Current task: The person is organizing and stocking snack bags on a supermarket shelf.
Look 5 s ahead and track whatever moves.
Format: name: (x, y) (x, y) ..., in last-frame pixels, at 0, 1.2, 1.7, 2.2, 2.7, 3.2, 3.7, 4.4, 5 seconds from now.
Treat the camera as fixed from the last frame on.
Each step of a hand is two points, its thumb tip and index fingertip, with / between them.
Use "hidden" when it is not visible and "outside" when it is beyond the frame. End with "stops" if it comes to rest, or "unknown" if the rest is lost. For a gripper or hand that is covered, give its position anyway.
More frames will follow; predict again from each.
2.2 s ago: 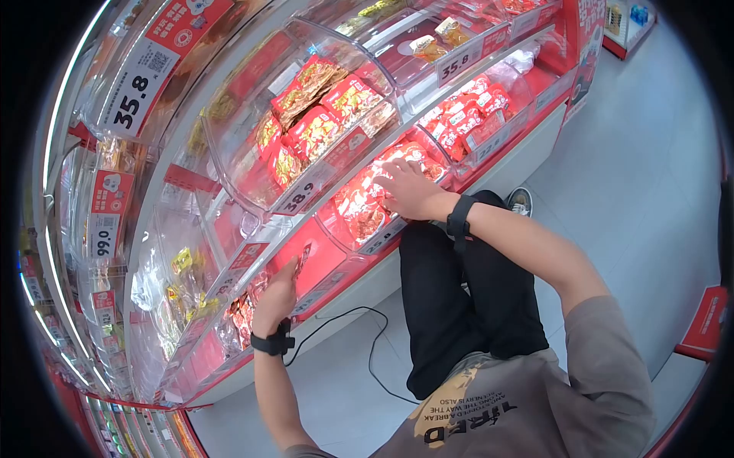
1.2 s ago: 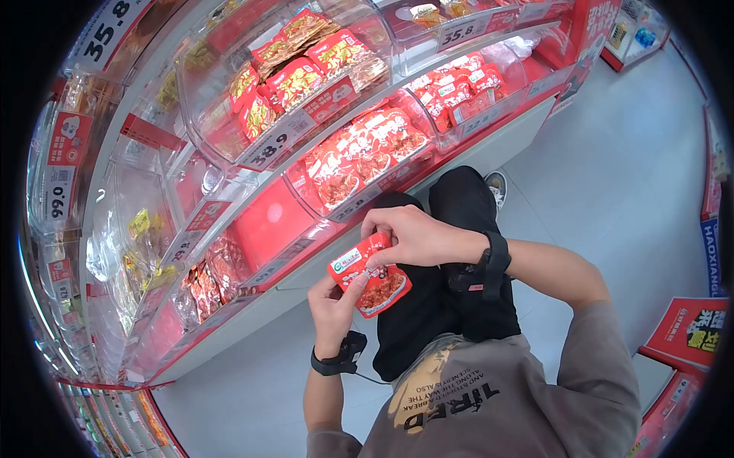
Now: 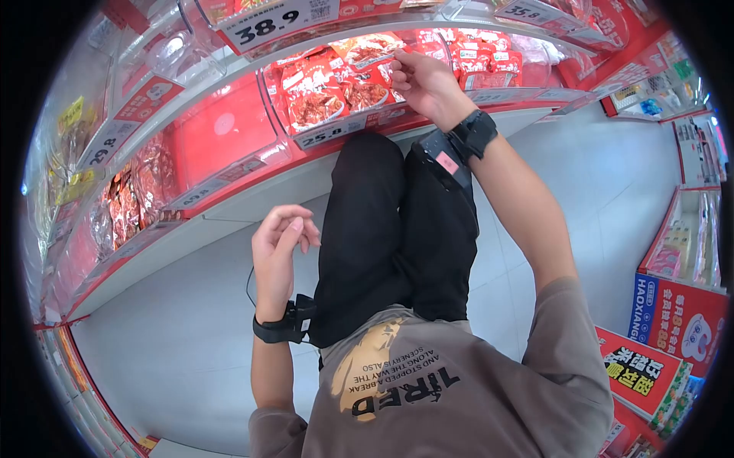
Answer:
red snack bag: hidden (491, 83) (491, 83) (491, 83) (491, 83) (498, 67) (586, 77) (552, 76) (552, 76)
left hand: (298, 219)/(308, 214) (284, 223)/(292, 221) (388, 98)/(388, 104) (371, 93)/(373, 89) (370, 74)/(353, 71) (366, 72)/(353, 69) (360, 72)/(350, 71) (357, 78)/(351, 74) (358, 82)/(353, 80)
right hand: (397, 52)/(394, 56) (533, 92)/(526, 86) (548, 86)/(540, 82) (587, 133)/(580, 130) (524, 82)/(518, 72) (522, 77)/(516, 73) (604, 95)/(595, 91) (561, 80)/(560, 75) (515, 84)/(515, 72)

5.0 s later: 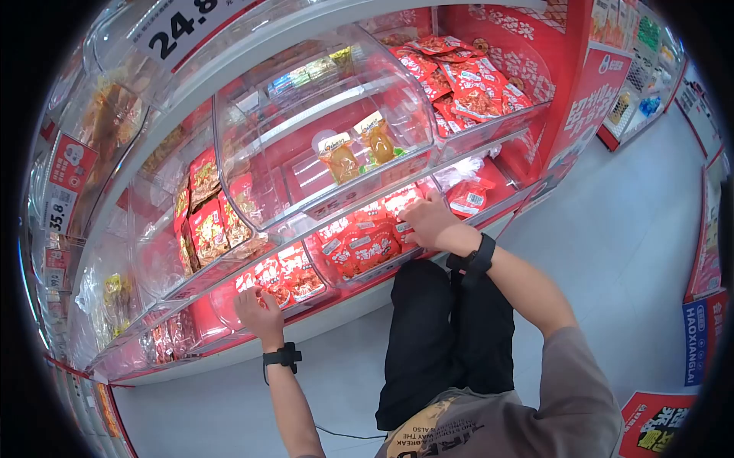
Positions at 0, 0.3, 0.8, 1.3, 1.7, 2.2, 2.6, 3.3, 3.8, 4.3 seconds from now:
red snack bag: (404, 218) (425, 225) (493, 183) (480, 192) (479, 201) (497, 195) (497, 195) hidden hidden hidden
bunch of red snack bags: hidden (385, 252) (385, 252) (370, 253) (380, 253) (427, 272) (450, 295) (523, 188) (502, 196) (502, 196)
left hand: (263, 293)/(260, 292) (281, 293)/(279, 288) (373, 251)/(341, 223) (377, 251)/(348, 234) (382, 257)/(354, 239) (373, 269)/(365, 252) (386, 291)/(402, 269) (485, 209)/(487, 185) (399, 236)/(369, 207) (400, 228)/(385, 218)
right hand: (409, 241)/(410, 225) (437, 231)/(438, 222) (516, 187)/(520, 180) (497, 187)/(499, 167) (505, 208)/(508, 183) (454, 258)/(443, 223) (452, 260)/(446, 243) (529, 187)/(531, 166) (493, 196)/(509, 160) (449, 240)/(442, 230)

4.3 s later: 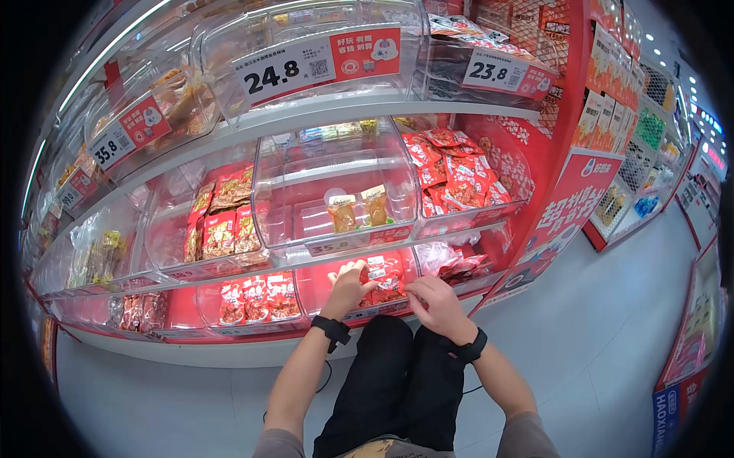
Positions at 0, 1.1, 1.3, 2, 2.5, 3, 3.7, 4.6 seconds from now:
red snack bag: hidden (380, 290) (385, 289) (388, 285) (391, 381) (381, 380) (366, 279) (363, 286)
red snack bag: hidden hidden hidden hidden (368, 370) (347, 366) (307, 375) (303, 380)
red snack bag: hidden (353, 291) (352, 289) (336, 290) (327, 291) stops
left hand: (377, 284)/(367, 273) (347, 281)/(350, 273) (346, 275)/(349, 273) (334, 280)/(336, 264) (374, 382)/(392, 370) (360, 394)/(359, 360) (288, 368)/(296, 363) (283, 372)/(292, 369)
right hand: (413, 297)/(409, 288) (390, 295)/(383, 280) (396, 290)/(389, 278) (411, 286)/(407, 277) (397, 355)/(391, 346) (382, 360)/(380, 333) (375, 275)/(373, 274) (377, 280)/(380, 276)

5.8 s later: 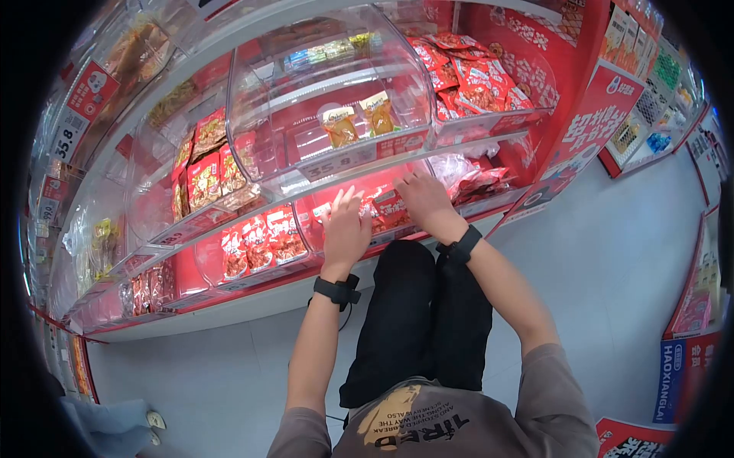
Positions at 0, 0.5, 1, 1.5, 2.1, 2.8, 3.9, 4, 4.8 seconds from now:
red snack bag: hidden hidden (470, 185) (410, 259) (333, 228) (360, 216) hidden hidden hidden
red snack bag: hidden hidden hidden hidden hidden hidden (521, 168) (509, 180) (365, 217)
left hand: (364, 215)/(360, 192) (372, 218)/(373, 197) (371, 222)/(374, 206) (404, 272)/(401, 250) (313, 242)/(307, 225) (354, 226)/(341, 196) (372, 246)/(370, 223) (388, 251)/(382, 216) (354, 217)/(340, 195)
right hand: (407, 195)/(402, 189) (423, 200)/(412, 189) (468, 193)/(456, 185) (446, 241)/(441, 232) (360, 221)/(355, 212) (355, 206)/(356, 201) (533, 152)/(530, 145) (523, 159)/(520, 149) (379, 201)/(378, 193)

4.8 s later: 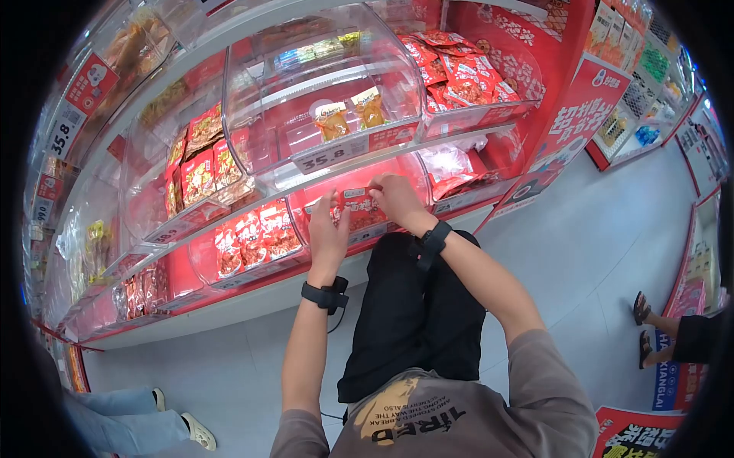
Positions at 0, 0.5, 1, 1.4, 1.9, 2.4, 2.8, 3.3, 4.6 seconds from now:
red snack bag: hidden hidden hidden hidden (449, 185) (479, 177) (497, 157) (438, 227) hidden
right hand: (371, 193)/(370, 186) (447, 174)/(441, 165) (464, 181)/(463, 176) (452, 191)/(453, 180) (443, 191)/(443, 183) (497, 185)/(490, 172) (522, 154)/(519, 147) (464, 198)/(462, 191) (476, 181)/(474, 170)

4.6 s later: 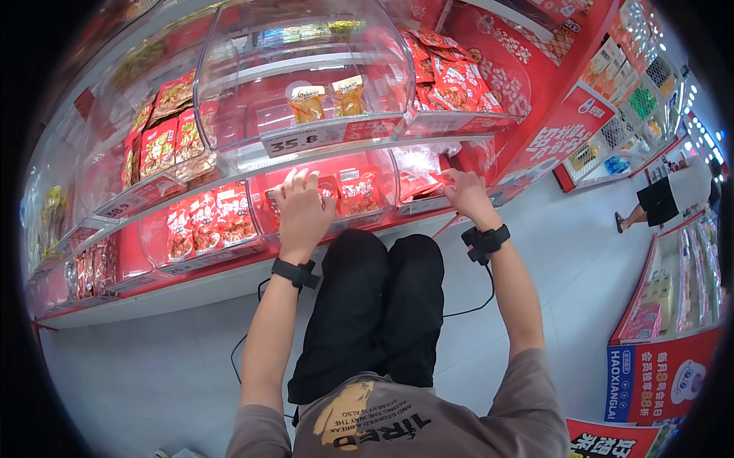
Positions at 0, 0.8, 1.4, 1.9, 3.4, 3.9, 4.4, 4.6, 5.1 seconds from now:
red snack bag: (434, 187) (466, 176) (354, 243) (332, 257) (273, 300) (275, 303) (273, 306) (270, 306) (276, 304)
red snack bag: hidden hidden hidden (349, 293) (306, 170) (328, 161) hidden hidden hidden
left hand: (324, 196)/(314, 175) (337, 207)/(335, 181) (361, 263)/(356, 238) (335, 278)/(330, 256) (269, 303)/(269, 289) (268, 306)/(270, 292) (266, 309)/(267, 295) (264, 309)/(264, 297) (269, 308)/(269, 294)
right hand: (446, 187)/(446, 176) (491, 180)/(492, 175) (407, 232)/(423, 184) (360, 264)/(357, 240) (318, 168)/(316, 163) (347, 157)/(349, 154) (309, 154)/(309, 153) (301, 160)/(300, 159) (294, 173)/(304, 170)

